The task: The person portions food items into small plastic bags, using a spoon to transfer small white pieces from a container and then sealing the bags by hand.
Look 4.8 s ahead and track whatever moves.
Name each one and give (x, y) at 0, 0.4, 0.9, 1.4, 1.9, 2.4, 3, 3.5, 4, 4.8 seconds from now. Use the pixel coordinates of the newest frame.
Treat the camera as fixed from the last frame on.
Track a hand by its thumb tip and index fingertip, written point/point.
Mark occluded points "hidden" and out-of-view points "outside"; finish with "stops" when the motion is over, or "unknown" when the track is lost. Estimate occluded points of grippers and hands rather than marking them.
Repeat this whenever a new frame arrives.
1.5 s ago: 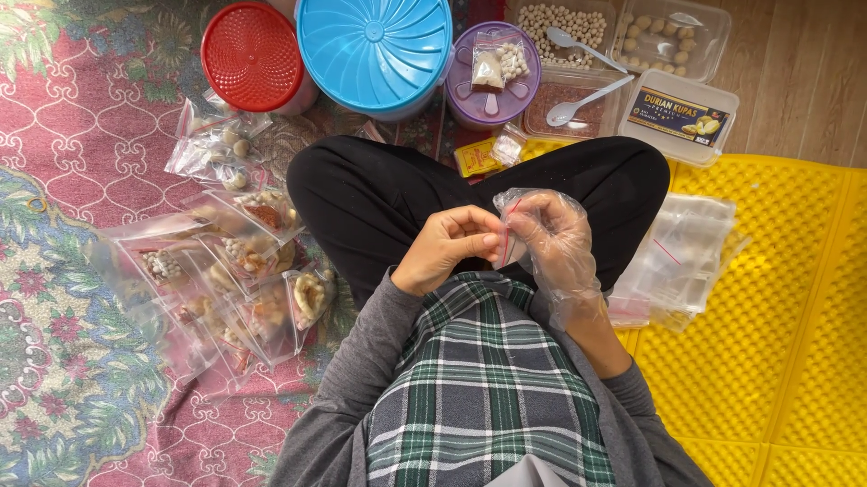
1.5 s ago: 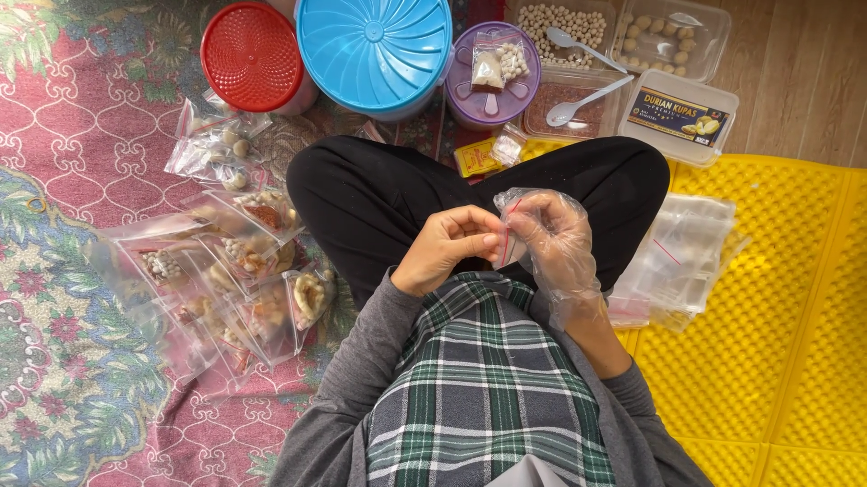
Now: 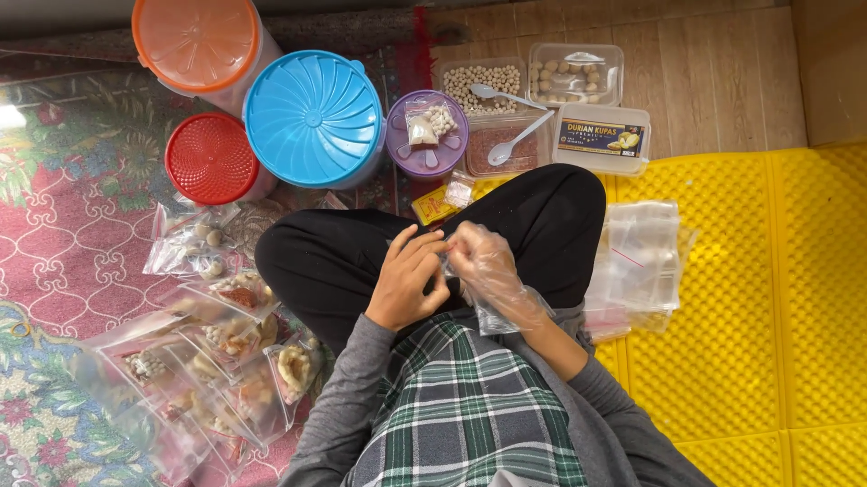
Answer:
small clear zip bag with red seal: (447, 264) (458, 255) (416, 238) (417, 230) (414, 229) (419, 228) (388, 224) (325, 215) (340, 220) (362, 241)
clear lid with Durian Kupas label: (600, 138) (600, 138) (600, 138) (597, 143) (598, 147) (602, 141) (522, 88) (469, 83) (464, 93) (464, 93)
left hand: (442, 272)/(438, 273) (467, 267)/(463, 224) (445, 245)/(416, 216) (441, 240)/(417, 211) (437, 235)/(415, 210) (440, 235)/(418, 207) (403, 236)/(390, 204) (363, 216)/(316, 193) (369, 206)/(348, 195) (375, 241)/(363, 219)
right hand: (451, 250)/(449, 247) (456, 236)/(469, 233) (634, 138)/(643, 141) (631, 127)/(647, 131) (636, 136)/(640, 135) (650, 122)/(650, 124) (571, 70)/(579, 70) (500, 52)/(504, 41) (323, 248)/(334, 233) (354, 245)/(347, 246)

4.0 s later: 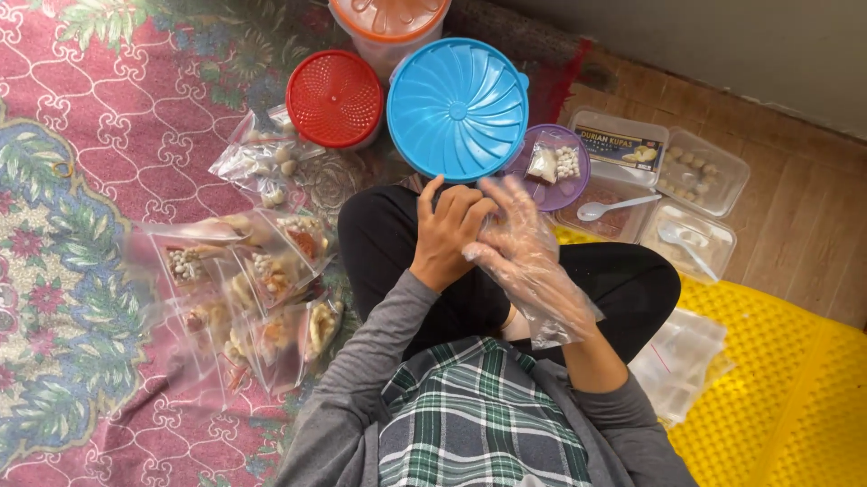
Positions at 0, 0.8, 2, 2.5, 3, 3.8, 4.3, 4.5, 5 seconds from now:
small clear zip bag with red seal: (481, 227) (484, 252) (442, 226) (500, 210) stops
round purple lid: (549, 166) (549, 166) (549, 166) (544, 167) (544, 166) (589, 126) (471, 111) stops
small packets of white pieces and seasoning: (553, 162) (553, 162) (553, 162) (553, 162) (553, 162) (594, 122) (472, 106) stops
left hand: (508, 224)/(492, 204) (503, 261)/(502, 235) (467, 236)/(448, 201) (519, 229)/(513, 199) (519, 228)/(517, 202) (515, 219)/(506, 193) (515, 224)/(512, 198) stops
right hand: (466, 252)/(472, 238) (468, 249)/(461, 247) (597, 190)/(606, 176) (581, 174)/(589, 174) (585, 181)/(590, 176) (631, 140)/(638, 133) (557, 134)/(556, 131) (526, 195)/(542, 157) (529, 186)/(535, 170)

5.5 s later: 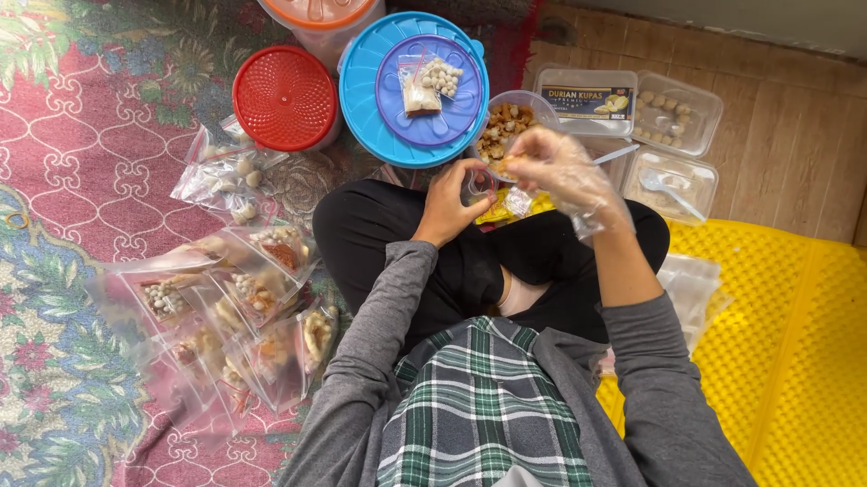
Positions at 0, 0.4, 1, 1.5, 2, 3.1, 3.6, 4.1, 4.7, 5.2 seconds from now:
small clear zip bag with red seal: (477, 184) (474, 185) (479, 183) (476, 182) (476, 182) (475, 186) (476, 192) (478, 190) (490, 235) (501, 248)
left hand: (495, 200)/(485, 165) (495, 200)/(480, 166) (497, 196)/(486, 162) (494, 197)/(484, 164) (496, 196)/(485, 163) (493, 200)/(483, 166) (495, 201)/(483, 170) (495, 201)/(480, 167) (490, 202)/(495, 211) (516, 230)/(514, 217)
right hand: (504, 164)/(511, 158) (492, 175)/(474, 161) (501, 162)/(504, 146) (517, 143)/(522, 133) (524, 137)/(527, 129) (504, 173)/(494, 169) (524, 151)/(535, 153) (493, 189)/(509, 186) (515, 213)/(538, 187) (511, 224)/(520, 233)

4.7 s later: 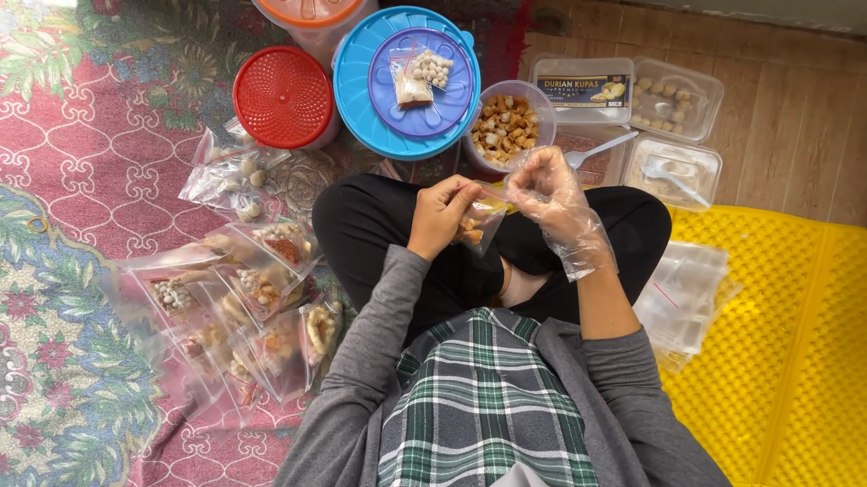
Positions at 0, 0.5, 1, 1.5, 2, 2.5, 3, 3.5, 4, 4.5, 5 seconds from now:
small clear zip bag with red seal: (482, 219) (488, 228) (494, 247) (483, 267) (481, 266) (478, 239) (357, 84) (384, 83) (395, 142) (398, 197) (517, 121)
round purple lid: (421, 82) (421, 82) (421, 82) (421, 82) (421, 82) (421, 82) (423, 84) (451, 76) (540, 128) (515, 124) (512, 123)
small packets of white pieces and seasoning: (420, 77) (420, 77) (420, 77) (420, 77) (420, 77) (420, 77) (420, 77) (452, 68) (544, 122) (517, 118) (514, 114)
left hand: (481, 186)/(487, 196) (505, 211)/(502, 199) (503, 229)/(501, 224) (488, 248)/(484, 248) (469, 238)/(468, 241) (485, 258)/(484, 239) (351, 88)/(369, 90) (383, 85)/(389, 70) (395, 148)/(410, 145) (400, 201)/(413, 198) (521, 154)/(498, 114)
right hand: (506, 196)/(528, 170) (500, 206)/(510, 214) (504, 232)/(511, 236) (491, 256)/(496, 256) (493, 253)/(503, 262) (498, 223)/(502, 237) (476, 77)/(476, 72) (488, 82)/(503, 59) (580, 128)/(594, 111) (547, 126)/(563, 108) (525, 155)/(538, 135)

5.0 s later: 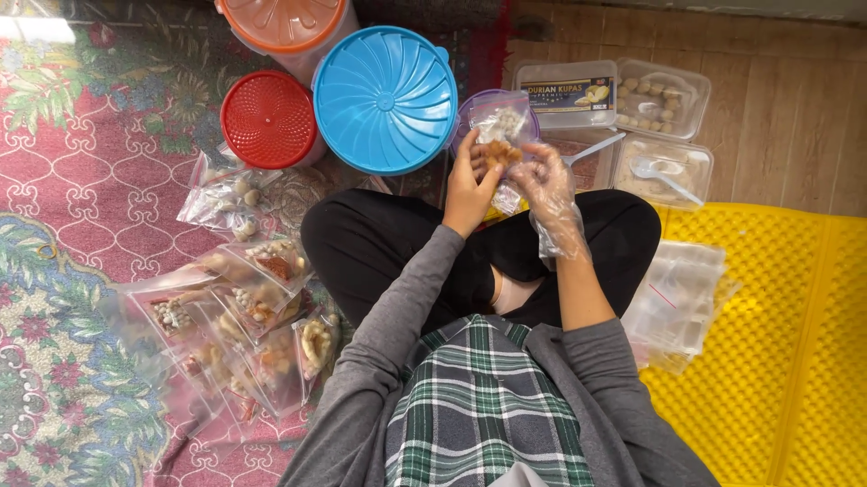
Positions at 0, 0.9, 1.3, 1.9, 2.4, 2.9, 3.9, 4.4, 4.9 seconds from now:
small clear zip bag with red seal: (499, 133) (507, 148) stops
large clear plastic pouch: (680, 303) (680, 303) (680, 303) (680, 314) (780, 333) (739, 328) (633, 314) (609, 292) (550, 246)
large clear plastic pouch: hidden hidden hidden (680, 314) (776, 332) (737, 327) (646, 317) (634, 299) (665, 283)
left hand: (501, 166)/(477, 127) (501, 202)/(499, 166) (453, 235)/(478, 225) (490, 237)/(508, 236) (492, 238)/(510, 240) (568, 244)/(580, 235) (606, 272)/(608, 263) (574, 248)/(585, 253) (474, 198)/(471, 192)
right hand: (504, 168)/(517, 147) (545, 172)/(567, 143) (764, 320)/(782, 315) (730, 299)/(734, 303) outside/(860, 341) (825, 287)/(831, 283) (711, 274)/(713, 263) (705, 315)/(646, 270) (682, 319)/(693, 303)

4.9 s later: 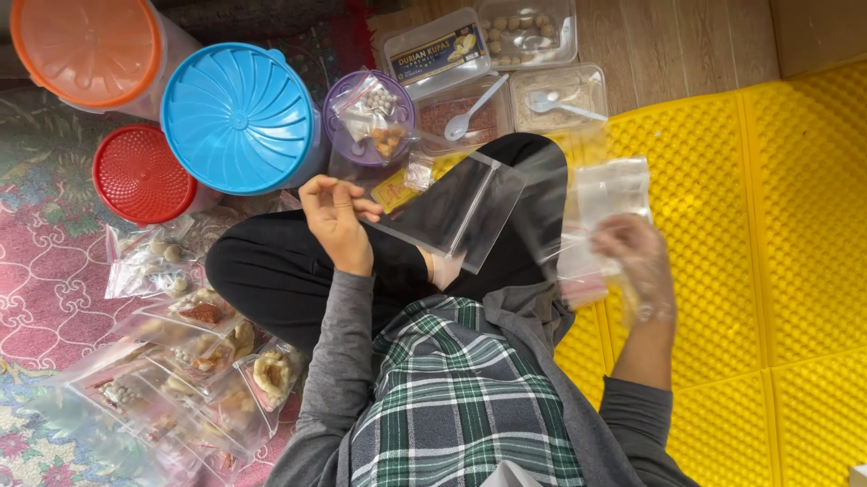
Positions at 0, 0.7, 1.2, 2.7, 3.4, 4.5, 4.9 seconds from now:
large clear plastic pouch: (447, 210) (431, 205) (392, 233) (384, 231) (387, 215) (379, 234) (365, 289)
large clear plastic pouch: (566, 210) (603, 224) stops
left hand: (333, 187)/(331, 182) (358, 227)/(337, 214) (391, 271)/(386, 246) (381, 266)/(386, 256) (388, 270)/(376, 254) (407, 298)/(405, 311) (409, 312)/(398, 330)
right hand: (588, 240)/(596, 221) (453, 240)/(465, 232) (390, 265)/(386, 263) (386, 262)/(380, 258) (383, 254)/(388, 259) (412, 290)/(424, 293) (422, 298)/(446, 311)

